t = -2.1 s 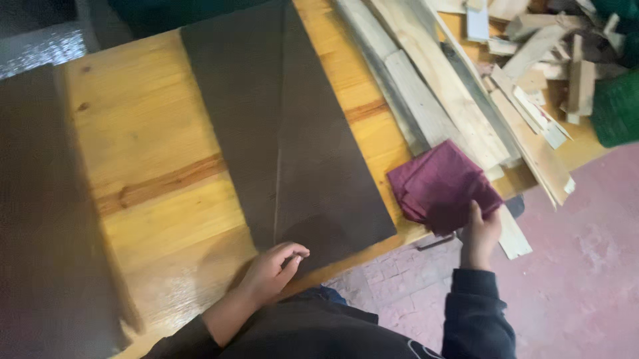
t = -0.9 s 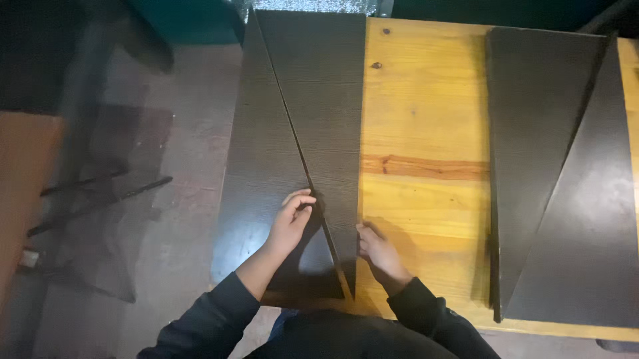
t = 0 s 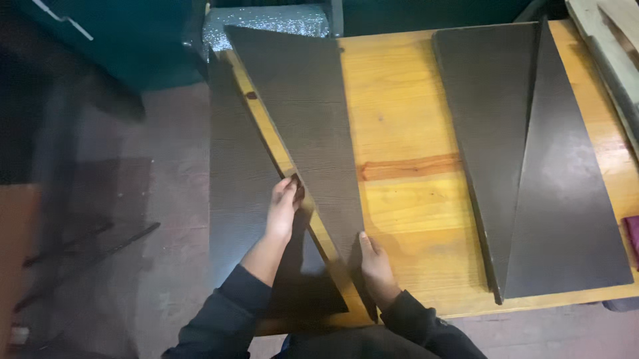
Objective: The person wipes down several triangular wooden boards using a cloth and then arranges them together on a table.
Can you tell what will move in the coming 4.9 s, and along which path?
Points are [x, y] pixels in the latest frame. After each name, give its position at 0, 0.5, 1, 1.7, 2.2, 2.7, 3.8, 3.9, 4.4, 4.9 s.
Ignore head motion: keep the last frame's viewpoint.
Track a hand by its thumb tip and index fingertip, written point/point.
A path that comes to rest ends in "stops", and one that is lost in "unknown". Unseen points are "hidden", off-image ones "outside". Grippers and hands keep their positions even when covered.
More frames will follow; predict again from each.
folded magenta cloth: [633, 239] [633, 239] [633, 239] [633, 239] [633, 239] [633, 239] [633, 239] [633, 239] outside outside
dark triangular wooden board: [309, 122] [372, 123] [395, 121] [408, 123] [417, 123] [418, 122] [421, 126] stops
left hand: [292, 186]/[291, 178] [351, 171]/[352, 173] [385, 171]/[378, 169] [392, 164]/[384, 164] [403, 163]/[398, 164] [407, 153]/[391, 163] [431, 185]/[429, 192] [439, 192]/[437, 199] [444, 204]/[444, 210] [438, 216]/[436, 219]
right hand: [366, 232]/[355, 239] [426, 238]/[415, 249] [454, 235]/[445, 244] [468, 227]/[464, 227] [467, 273]/[485, 244] [475, 272]/[479, 248] outside outside outside outside

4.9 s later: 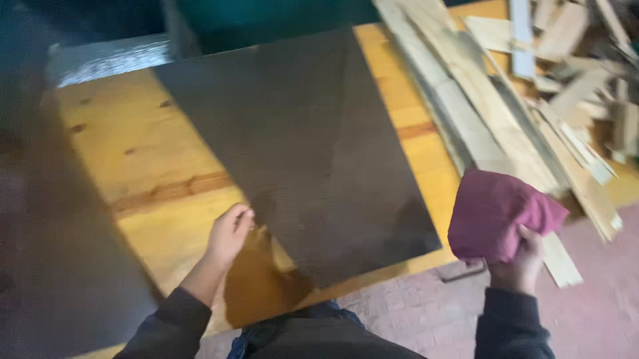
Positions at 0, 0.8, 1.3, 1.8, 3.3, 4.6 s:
folded magenta cloth: [497, 215] [179, 277] [83, 282] [46, 248] [37, 134] [42, 149]
dark triangular wooden board: [65, 264] [65, 264] [65, 264] [65, 264] [73, 232] [71, 238]
left hand: [249, 214]/[252, 217] [117, 282]/[139, 267] [52, 282]/[57, 270] [41, 286]/[33, 265] [39, 198]/[23, 178] [20, 201]/[7, 185]
right hand: [514, 228]/[512, 213] [223, 251]/[221, 246] [112, 261]/[120, 248] [75, 260]/[71, 229] [23, 164]/[24, 135] [32, 182]/[31, 151]

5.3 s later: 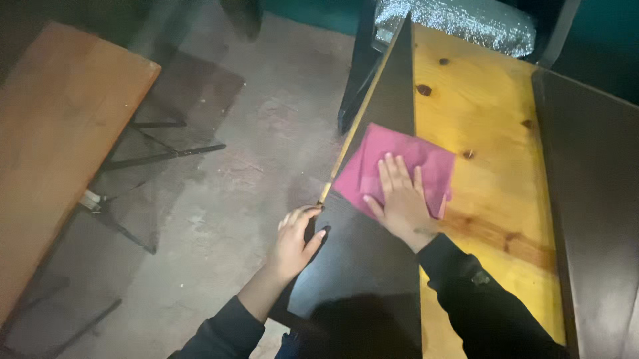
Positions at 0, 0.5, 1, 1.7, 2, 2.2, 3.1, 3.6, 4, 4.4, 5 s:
folded magenta cloth: [397, 174] [387, 206] [377, 236] [361, 253] [345, 280] [383, 301] [380, 290] [414, 338] outside outside outside
dark triangular wooden board: [364, 234] [358, 273] [353, 288] [368, 217] [365, 234] [364, 235] [359, 219] [366, 230] stops
left hand: [321, 231]/[320, 209] [310, 235]/[310, 214] [304, 234]/[304, 218] [291, 252]/[290, 234] [296, 255]/[296, 237] [304, 257]/[304, 238] [316, 264]/[312, 238] [344, 264]/[345, 239] [450, 339]/[460, 323] outside outside
right hand: [360, 197]/[376, 161] [350, 235]/[365, 197] [342, 271]/[351, 230] [321, 291]/[337, 249] [318, 329]/[323, 281] [354, 345]/[359, 305] [359, 329]/[362, 292] outside/[401, 344] outside outside outside

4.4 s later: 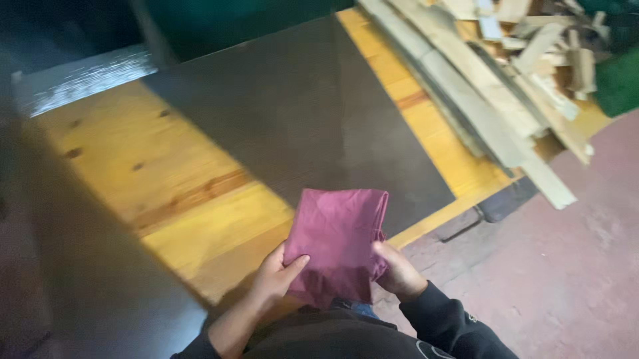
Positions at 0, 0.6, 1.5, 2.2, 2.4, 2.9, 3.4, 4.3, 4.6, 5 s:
folded magenta cloth: [336, 244] [442, 202] [462, 152] [474, 155] stops
dark triangular wooden board: [105, 294] [105, 294] [105, 294] [105, 294] [105, 294] [105, 294] [105, 294] [108, 290] [117, 290] [121, 266]
left hand: [308, 257]/[308, 243] [432, 189]/[427, 178] [461, 138]/[461, 125] [442, 150]/[448, 130] [405, 153]/[408, 135] [267, 207]/[268, 194] [101, 302]/[96, 290] [61, 317]/[57, 318] [51, 316]/[55, 323] [71, 302]/[62, 318]
right hand: [374, 237]/[352, 225] [475, 217]/[473, 209] [507, 154]/[507, 151] [518, 156]/[543, 144] [473, 151]/[482, 137] [322, 195]/[316, 190] [226, 284]/[227, 279] [184, 305]/[188, 298] [193, 296]/[203, 289] [219, 282]/[231, 276]

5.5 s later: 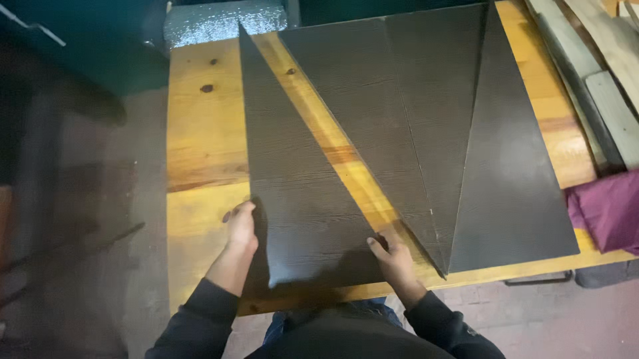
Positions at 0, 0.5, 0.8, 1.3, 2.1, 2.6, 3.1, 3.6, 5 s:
dark triangular wooden board: [297, 204] [333, 211] [333, 205] [331, 201] [334, 200] [337, 202] [344, 205] [346, 205] [338, 201]
left hand: [254, 203]/[248, 204] [282, 199]/[278, 207] [282, 199]/[281, 202] [285, 199]/[283, 205] [290, 208]/[285, 203] [297, 211]/[284, 200] [307, 221]/[290, 208] [318, 248]/[296, 230] [335, 293]/[327, 251]
right hand: [367, 239]/[372, 238] [400, 248]/[403, 241] [405, 258]/[408, 239] [404, 280]/[397, 250] [407, 279]/[395, 255] [410, 278]/[397, 257] [423, 277]/[410, 253] [430, 276]/[417, 244] [427, 279]/[413, 248]

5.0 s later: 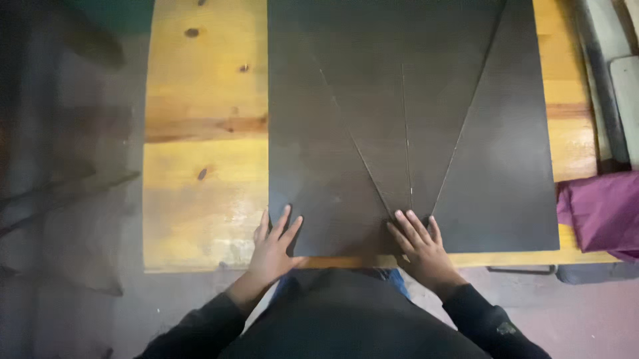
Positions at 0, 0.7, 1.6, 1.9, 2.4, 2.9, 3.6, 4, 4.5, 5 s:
dark triangular wooden board: [316, 170] [321, 181] [334, 179] [331, 179] [329, 177] [326, 176] [325, 179] [322, 176] [327, 178] [327, 178]
left hand: [303, 260]/[300, 218] [310, 263]/[301, 221] [416, 271]/[397, 218] [410, 265]/[401, 218] [390, 259]/[382, 210] [388, 263]/[381, 215] [303, 193]/[271, 179] [300, 187]/[265, 171] [315, 192]/[285, 176] [369, 231]/[358, 207]
right hand: [398, 257]/[387, 225] [435, 267]/[420, 225] [433, 263]/[445, 209] [434, 266]/[444, 214] [436, 265]/[446, 213] [436, 265]/[445, 213] [512, 185]/[545, 161] [517, 179]/[540, 158] [509, 191]/[529, 166] [485, 238]/[481, 217]

